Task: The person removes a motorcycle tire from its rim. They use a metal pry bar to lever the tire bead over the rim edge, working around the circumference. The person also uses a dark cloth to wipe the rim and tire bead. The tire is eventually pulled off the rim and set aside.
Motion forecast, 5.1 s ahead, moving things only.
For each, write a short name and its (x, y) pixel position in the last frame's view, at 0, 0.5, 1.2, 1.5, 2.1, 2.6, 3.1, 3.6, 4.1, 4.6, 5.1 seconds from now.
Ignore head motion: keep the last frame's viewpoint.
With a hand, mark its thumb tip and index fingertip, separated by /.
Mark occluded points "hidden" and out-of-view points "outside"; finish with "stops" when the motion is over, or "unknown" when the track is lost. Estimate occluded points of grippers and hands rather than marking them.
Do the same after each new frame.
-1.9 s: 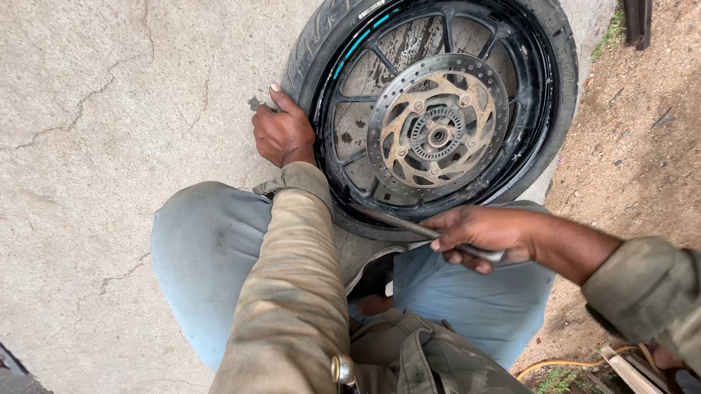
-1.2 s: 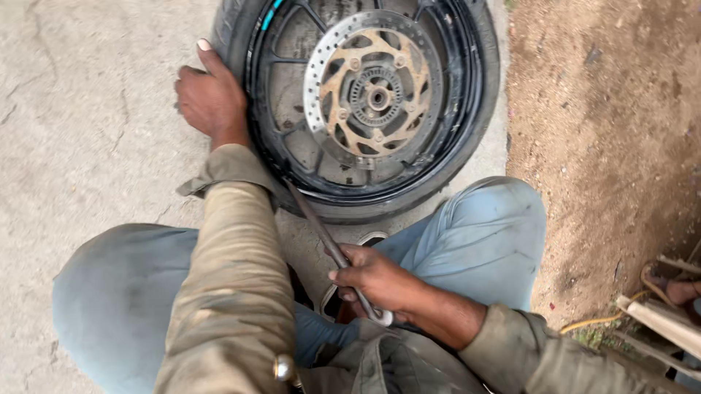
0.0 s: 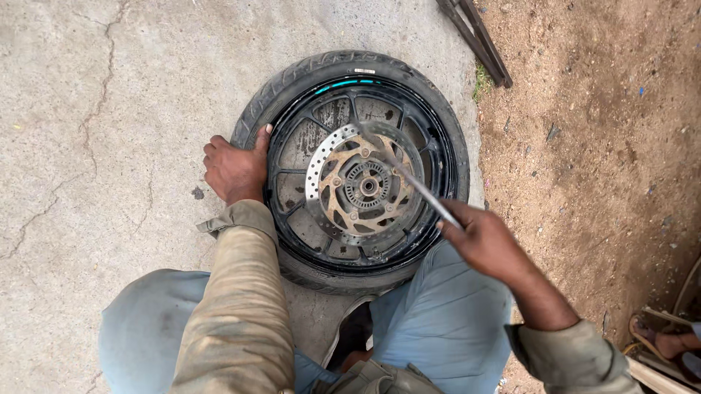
motorcycle wheel with tire and brake disc: (356, 175) (357, 178) (355, 176) (352, 168) (341, 151) (342, 157) (352, 155) (359, 160) (360, 149) (357, 159) (378, 155)
metal pry bar: (412, 181) (480, 99) (490, 101) (492, 111) (503, 176) (498, 193) (498, 158) (484, 167) (514, 141) (451, 136) (333, 190)
left hand: (271, 129)/(222, 147) (273, 132)/(224, 150) (272, 127)/(226, 143) (270, 117)/(219, 132) (319, 46)/(269, 17) (315, 54)/(265, 32) (320, 53)/(269, 41) (316, 60)/(265, 42) (319, 51)/(268, 43) (323, 61)/(273, 50) (328, 48)/(275, 29)
right hand: (435, 225)/(436, 202) (515, 124)/(516, 108) (509, 111)/(518, 102) (509, 124)/(514, 115) (522, 197)/(525, 191) (516, 217)/(518, 208) (533, 167)/(535, 166) (513, 165)/(514, 169) (542, 173)/(552, 181) (485, 175)/(482, 171) (373, 214)/(373, 209)

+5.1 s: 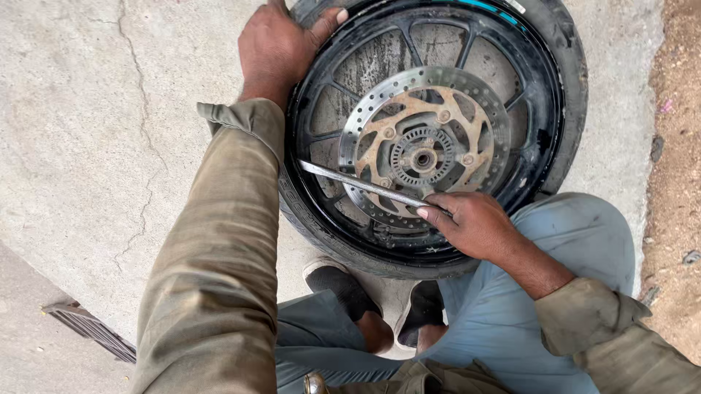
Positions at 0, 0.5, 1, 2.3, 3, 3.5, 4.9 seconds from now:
motorcycle wheel with tire and brake disc: (429, 134) (426, 135) (428, 132) (415, 135) (416, 131) (415, 123) (426, 137)
metal pry bar: (375, 189) (387, 216) (298, 260) (371, 218) (373, 206) (370, 255) (396, 233)
left hand: (336, 20)/(277, 13) (341, 29)/(282, 31) (343, 34)/(285, 35) (279, 82)/(258, 118) (281, 81)/(263, 118) (293, 76)/(261, 112) (298, 88)/(265, 120)
right hand: (421, 215)/(426, 203) (418, 242)/(392, 222) (275, 292)/(269, 279) (421, 233)/(421, 239) (409, 209)/(425, 215) (391, 272)/(370, 272) (440, 262)/(455, 262)

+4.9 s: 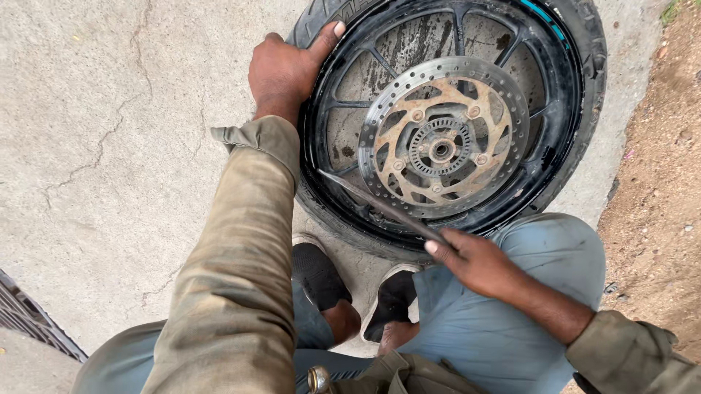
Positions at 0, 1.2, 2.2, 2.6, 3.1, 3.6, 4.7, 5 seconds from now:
motorcycle wheel with tire and brake disc: (447, 126) (453, 118) (442, 127) (442, 120) (435, 130) (442, 132) (439, 146) (436, 146)
metal pry bar: (389, 210) (405, 199) (327, 280) (318, 218) (330, 280) (437, 157) (354, 3) outside
left hand: (340, 29)/(287, 52) (346, 34)/(292, 55) (339, 37)/(295, 52) (313, 102)/(283, 131) (312, 110)/(283, 145) (320, 113)/(298, 148) (325, 122)/(299, 151) (325, 125)/(296, 152)
right hand: (425, 247)/(434, 250) (450, 229)/(451, 214) (318, 334)/(309, 323) (282, 339)/(277, 335) (318, 356)/(320, 347) (501, 219)/(495, 174) unknown

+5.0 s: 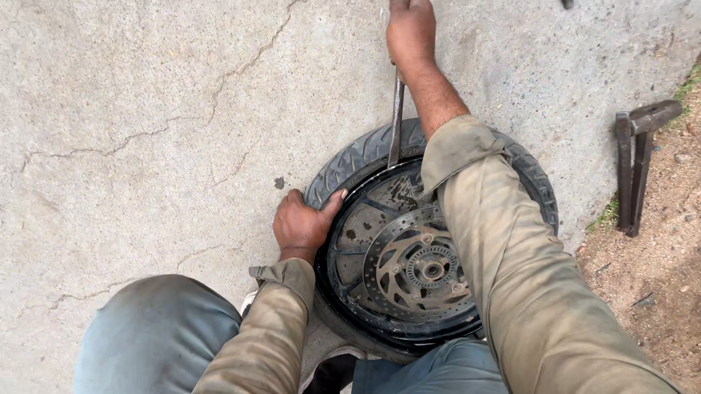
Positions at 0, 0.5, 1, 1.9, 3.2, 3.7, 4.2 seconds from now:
motorcycle wheel with tire and brake disc: (429, 243) (426, 236) (440, 218) (440, 226) (442, 231) (438, 227) (430, 238)
metal pry bar: (399, 88) (438, 102) (453, 244) (419, 255) (347, 372) (317, 291) hidden
left hand: (346, 192)/(304, 202) (342, 185)/(301, 192) (346, 170)/(306, 189) (348, 168)/(305, 183) (359, 168)/(313, 172) (359, 165)/(306, 164) (358, 157)/(315, 156)
right hand: outside/(396, 16) (497, 14)/(464, 43) (558, 222)/(488, 234) (499, 229)/(479, 241) outside outside/(240, 390) outside/(233, 380)

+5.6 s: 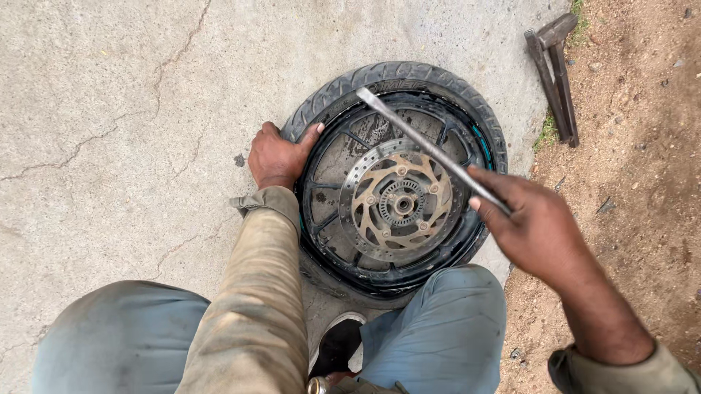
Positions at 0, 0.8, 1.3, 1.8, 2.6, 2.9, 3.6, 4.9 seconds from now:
motorcycle wheel with tire and brake disc: (396, 188) (397, 183) (398, 183) (398, 185) (412, 183) (412, 182) (410, 185) (407, 179)
metal pry bar: (434, 151) hidden hidden (390, 34) (458, 241) (445, 242) (436, 241) (424, 265)
left hand: (323, 128)/(276, 137) (325, 127)/(281, 138) (328, 127)/(281, 135) (322, 126)/(276, 132) (321, 111)/(278, 117) (317, 110)/(283, 122) (327, 114)/(279, 117) (321, 108)/(293, 114)

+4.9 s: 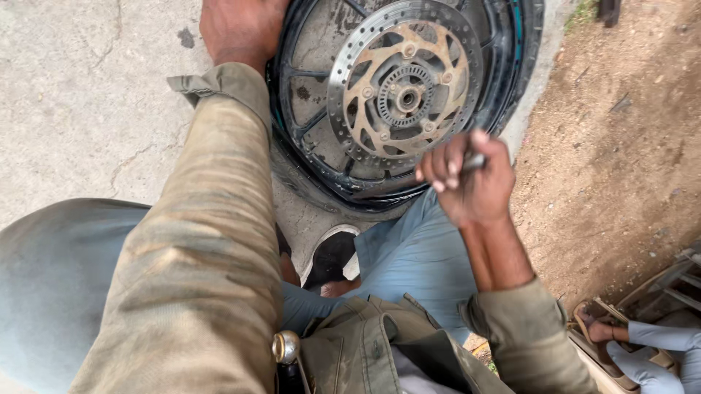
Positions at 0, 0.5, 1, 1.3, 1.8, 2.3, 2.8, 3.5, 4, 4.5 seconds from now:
motorcycle wheel with tire and brake disc: (403, 83) (399, 81) (396, 79) (403, 59) (400, 52) (406, 57) (408, 60) (410, 61) (419, 66) (413, 51)
metal pry bar: (414, 178) (381, 259) (346, 271) (313, 220) (351, 160) (411, 111) (391, 114) (392, 107) (391, 122) (319, 196)
right hand: (484, 133)/(460, 171) (391, 321)/(407, 315) (328, 368)/(333, 346) (248, 290)/(243, 260) (334, 171)/(334, 169) (516, 74)/(494, 94) (482, 81)/(469, 91) (482, 76)/(466, 87) (480, 77)/(460, 88) (315, 279)/(335, 274)

